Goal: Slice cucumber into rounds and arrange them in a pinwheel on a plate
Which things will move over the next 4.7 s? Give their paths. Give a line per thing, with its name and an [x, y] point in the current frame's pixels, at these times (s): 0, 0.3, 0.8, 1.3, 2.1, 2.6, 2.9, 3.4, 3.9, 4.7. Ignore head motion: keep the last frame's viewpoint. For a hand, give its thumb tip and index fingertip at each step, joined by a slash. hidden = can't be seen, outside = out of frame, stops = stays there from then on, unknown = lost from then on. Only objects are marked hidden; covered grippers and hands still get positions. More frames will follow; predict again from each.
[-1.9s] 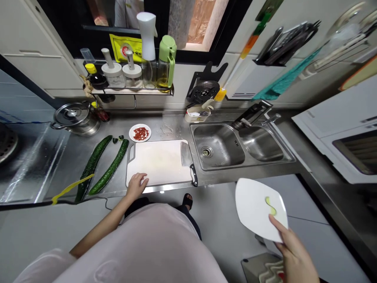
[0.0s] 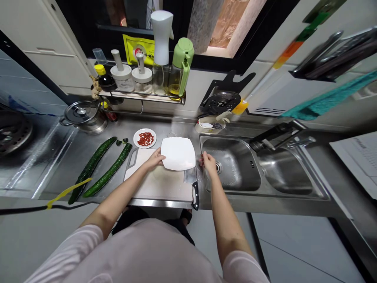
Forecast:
white square plate: [178, 153] [175, 147] [172, 142] stops
left hand: [167, 158]/[167, 147] [164, 150]/[165, 142] [163, 150]/[160, 142] [162, 149]/[159, 141] [160, 150]/[158, 142] [160, 150]/[159, 142] [160, 150]/[159, 142] [159, 151]/[155, 144] [131, 152]/[127, 147] [126, 160]/[121, 154]
right hand: [204, 153]/[201, 157] [188, 150]/[189, 149] [184, 146]/[186, 145] [183, 146]/[185, 144] [184, 146]/[183, 144] [184, 145]/[183, 144] [184, 145]/[184, 144] [188, 149]/[191, 145] [196, 178]/[199, 175] [192, 184]/[197, 178]

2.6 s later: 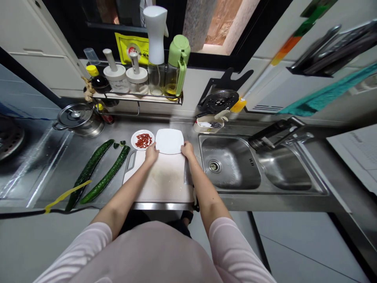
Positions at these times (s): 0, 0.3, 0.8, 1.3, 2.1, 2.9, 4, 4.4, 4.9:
trimmed cucumber: [110, 175] [110, 175] [110, 175] [105, 179] [106, 176] [123, 179] [125, 183] stops
black-handled cleaver: [190, 181] [190, 181] [190, 181] [191, 179] [190, 183] [191, 184] [190, 186] [167, 181] [159, 179]
left hand: [158, 151]/[157, 143] [159, 151]/[157, 143] [158, 153]/[154, 145] [128, 155]/[124, 150] [124, 163]/[119, 157] [138, 180]/[138, 169] [142, 183]/[144, 172] [152, 176]/[155, 171] [152, 176]/[155, 171]
right hand: [183, 146]/[182, 144] [183, 146]/[182, 144] [187, 149]/[190, 146] [196, 179]/[199, 176] [192, 185]/[197, 179] [192, 185]/[197, 178] [191, 186]/[192, 182] [171, 183]/[172, 183] [163, 183]/[164, 181]

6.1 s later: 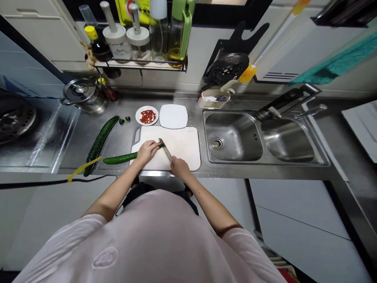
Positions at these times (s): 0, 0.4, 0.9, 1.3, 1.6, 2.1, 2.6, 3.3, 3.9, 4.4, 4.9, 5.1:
black-handled cleaver: [167, 153] [166, 150] [162, 144] [163, 145] [161, 143] [164, 147] [160, 142] [161, 144] [163, 148] [160, 142] [163, 147] [161, 144]
right hand: [173, 162]/[172, 161] [172, 159]/[171, 158] [168, 152]/[166, 151] [169, 154]/[167, 153] [167, 152]/[166, 150] [169, 155]/[168, 155] [166, 150]/[164, 148] [167, 152]/[165, 151] [169, 157]/[168, 156] [165, 150]/[164, 149] [168, 156]/[168, 155] [166, 153]/[165, 151]

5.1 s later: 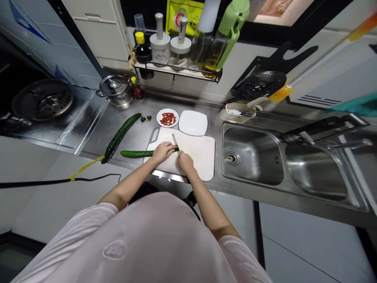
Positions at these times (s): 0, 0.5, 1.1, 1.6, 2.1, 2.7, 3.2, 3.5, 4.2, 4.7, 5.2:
black-handled cleaver: [177, 148] [176, 145] [181, 158] [182, 160] [188, 157] [192, 160] [189, 160] [192, 159] [195, 153] [192, 154] [192, 154]
round cucumber slice: hidden hidden hidden hidden hidden [187, 149] [184, 152] [180, 145] [163, 132] stops
left hand: [174, 150]/[177, 147] [174, 150]/[177, 147] [174, 150]/[177, 147] [174, 150]/[177, 147] [174, 149]/[176, 146] [183, 151]/[184, 145] [185, 152]/[185, 151] [181, 145]/[179, 145] [162, 132]/[162, 131] [162, 131]/[163, 130] [165, 133]/[164, 130]
right hand: [181, 157]/[180, 155] [180, 155]/[179, 153] [184, 167]/[183, 166] [186, 171]/[185, 170] [194, 166]/[193, 164] [191, 166]/[195, 157] [189, 167]/[192, 158] [194, 167]/[197, 159] [199, 163]/[200, 161] [197, 163]/[197, 161] [197, 162]/[197, 161]

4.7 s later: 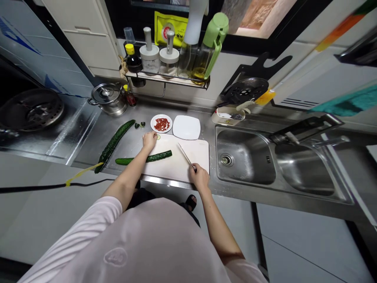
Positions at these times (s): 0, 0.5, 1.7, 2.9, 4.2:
black-handled cleaver: [187, 158] [186, 159] [185, 156] [179, 154] [174, 153]
left hand: [156, 136]/[157, 136] [159, 138]/[158, 136] [166, 153]/[167, 152] [169, 154]/[171, 151] [169, 154]/[171, 152]
right hand: [192, 167]/[192, 165] [192, 167]/[191, 165] [191, 164]/[191, 164] [182, 162]/[181, 162] [178, 163]/[178, 160]

